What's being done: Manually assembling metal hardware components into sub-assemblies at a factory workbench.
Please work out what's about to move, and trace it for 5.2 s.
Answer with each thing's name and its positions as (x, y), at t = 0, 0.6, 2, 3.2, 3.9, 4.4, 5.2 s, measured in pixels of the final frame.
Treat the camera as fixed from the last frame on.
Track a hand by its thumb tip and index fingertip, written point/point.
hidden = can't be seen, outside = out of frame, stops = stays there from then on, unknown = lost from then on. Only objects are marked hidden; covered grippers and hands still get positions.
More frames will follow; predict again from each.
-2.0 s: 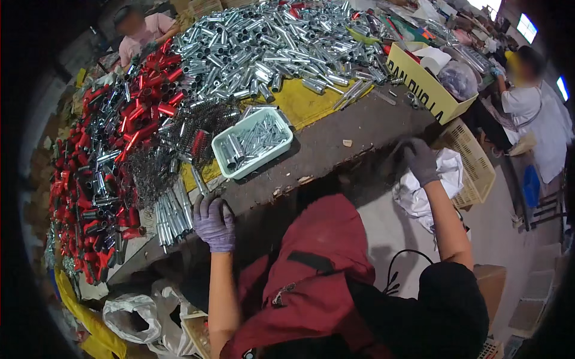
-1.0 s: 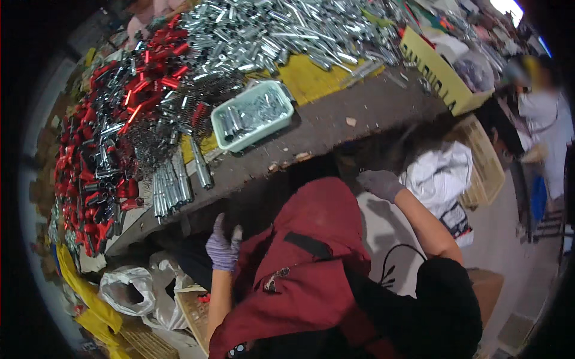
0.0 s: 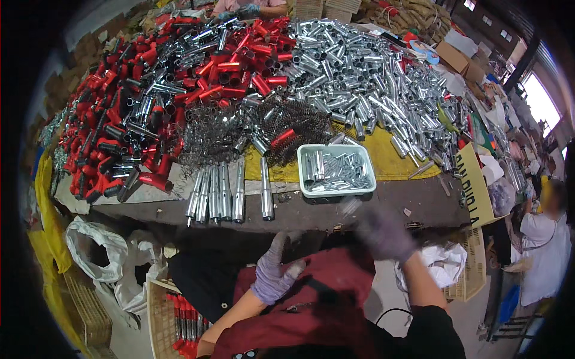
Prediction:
silver metal tube assembly: (350, 208) (312, 256) (340, 204) (265, 252) (256, 169) (258, 180) (258, 180)
silver metal tube assembly: hidden hidden hidden hidden hidden (316, 199) (316, 234)
left hand: (297, 261)/(293, 237) (320, 259)/(322, 244) (305, 264)/(311, 240) (213, 262)/(226, 239) (284, 211)/(267, 174) (296, 198)/(320, 201) (307, 218)/(309, 205)
right hand: (356, 230)/(359, 213) (322, 258)/(316, 255) (354, 224)/(342, 210) (294, 275)/(303, 270) (385, 120)/(380, 106) (389, 128)/(392, 127) (342, 261)/(341, 247)

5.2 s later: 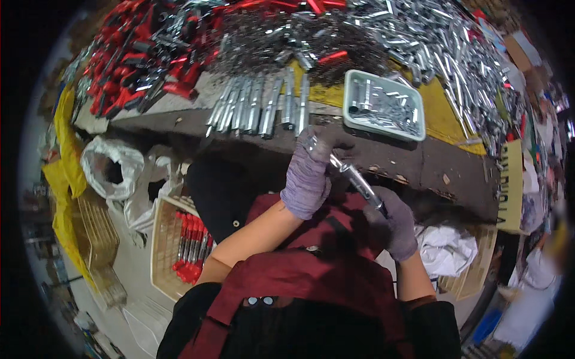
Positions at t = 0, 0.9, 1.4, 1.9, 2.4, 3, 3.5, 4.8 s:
silver metal tube assembly: (346, 171) (306, 133) (286, 116) (283, 102) stops
silver metal tube assembly: hidden hidden hidden hidden hidden (314, 204) (291, 208) (275, 82)
left hand: (342, 148)/(346, 136) (330, 205)/(326, 194) (285, 143)/(279, 122) (285, 119)/(276, 105) (318, 161)/(315, 141) (295, 181)/(308, 181) (307, 217)/(307, 208) (331, 137)/(359, 138)
right hand: (366, 210)/(368, 194) (311, 191)/(330, 188) (379, 112)/(388, 120) (441, 73)/(444, 68) (450, 70)/(454, 68) (333, 218)/(334, 204) (290, 195)/(301, 186) (389, 102)/(388, 89)

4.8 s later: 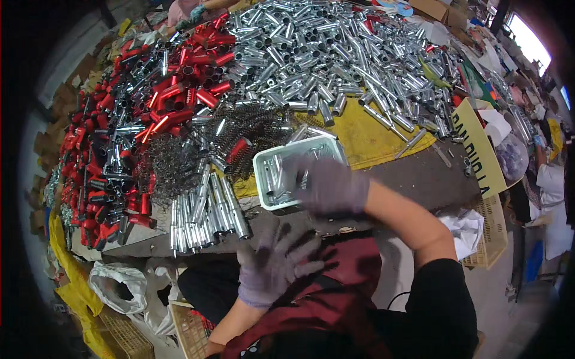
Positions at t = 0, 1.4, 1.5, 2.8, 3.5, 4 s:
silver metal tube assembly: (202, 193) (202, 193) (202, 193) (202, 193) (206, 185) (178, 239)
silver metal tube assembly: hidden (256, 292) (255, 289) (168, 234) (175, 217) hidden
left hand: (247, 242)/(280, 221) (262, 294)/(262, 279) (257, 297)/(261, 281) (172, 249)/(166, 249) (173, 227)/(168, 226) (169, 232)/(166, 223)
right hand: (297, 170)/(293, 154) (247, 286)/(258, 269) (249, 283)/(260, 266) (232, 200)/(254, 197) (205, 213)/(205, 188) (184, 232)/(188, 221)

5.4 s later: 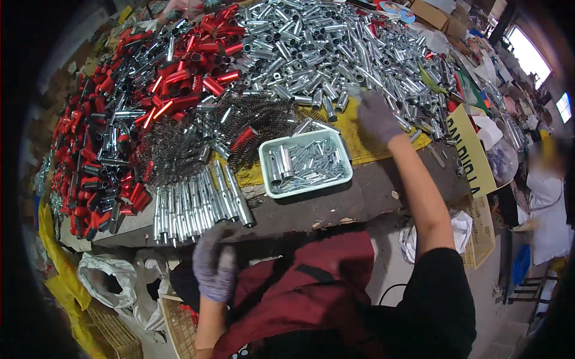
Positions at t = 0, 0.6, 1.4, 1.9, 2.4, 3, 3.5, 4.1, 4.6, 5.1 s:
silver metal tube assembly: hidden (340, 230) (289, 248) (259, 256) (238, 268) (165, 203) (165, 208) hidden hidden hidden
silver metal tube assembly: hidden hidden hidden hidden hidden hidden hidden (371, 117) (305, 243) (282, 247)
left hand: (231, 251)/(221, 229) (330, 248)/(339, 223) (302, 252)/(317, 238) (242, 249)/(255, 243) (250, 276)/(248, 266) (171, 227)/(156, 214) (168, 233)/(154, 221) (174, 213)/(155, 198) (298, 258)/(302, 243) (254, 260)/(236, 232)
right hand: (360, 109)/(362, 99) (338, 242)/(337, 235) (396, 126)/(397, 115) (284, 266)/(266, 248) (226, 290)/(227, 265) (289, 195)/(305, 193) (374, 78)/(377, 76) (365, 134)/(365, 132) (311, 262)/(301, 249) (362, 102)/(365, 94)

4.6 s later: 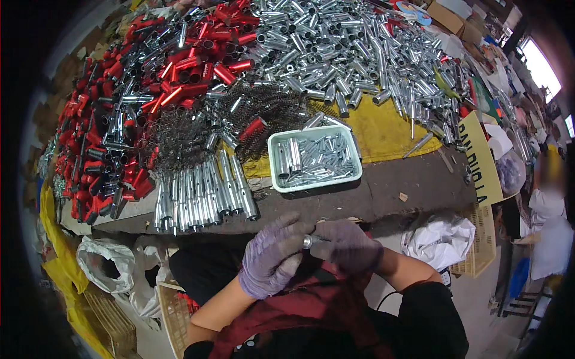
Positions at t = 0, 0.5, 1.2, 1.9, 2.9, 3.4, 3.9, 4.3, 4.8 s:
silver metal tube assembly: (308, 241) (285, 244) (258, 246) (224, 260) (238, 229) (157, 196) (158, 200) stops
left hand: (299, 256)/(305, 242) (254, 256)/(237, 226) (259, 247)/(252, 227) (193, 255)/(205, 247) (238, 259)/(222, 237) (178, 210)/(160, 200) (216, 241)/(195, 218) (314, 230)/(300, 193) (292, 241)/(281, 209)
right hand: (313, 261)/(303, 247) (373, 101)/(377, 93) (303, 245)/(299, 229) (250, 265)/(239, 252) (257, 217)/(272, 224) (377, 124)/(382, 126) (392, 81)/(396, 76) (358, 175)/(353, 158) (306, 198)/(305, 179)

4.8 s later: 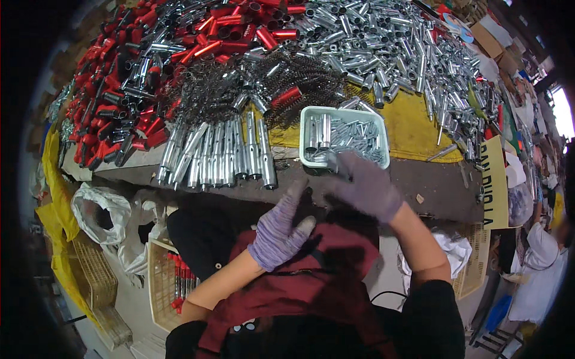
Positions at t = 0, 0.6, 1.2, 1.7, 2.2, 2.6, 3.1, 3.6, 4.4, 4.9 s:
silver metal tube assembly: (325, 131) (330, 119) (292, 237) (267, 245) (193, 148) hidden hidden hidden hidden hidden
silver metal sleeve: hidden hidden hidden hidden hidden hidden (295, 168) (257, 204) (250, 240) (264, 243)
thin silver metal tube: hidden hidden hidden hidden hidden hidden hidden (438, 101) (279, 233) (285, 235)
left hand: (309, 218)/(305, 183) (289, 227)/(300, 207) (262, 226)/(273, 213) (279, 252)/(278, 241) (208, 176)/(194, 159) (215, 168)/(191, 148) (316, 177)/(304, 156) (273, 211)/(265, 194) (270, 242)/(263, 228) (274, 247)/(274, 234)
right hand: (333, 178)/(334, 159) (329, 127)/(339, 116) (298, 245)/(303, 233) (260, 229)/(280, 222) (378, 118)/(382, 124) (376, 70)/(380, 67) (411, 92)/(411, 86) (434, 100)/(443, 99) (279, 247)/(288, 252) (285, 247)/(284, 243)

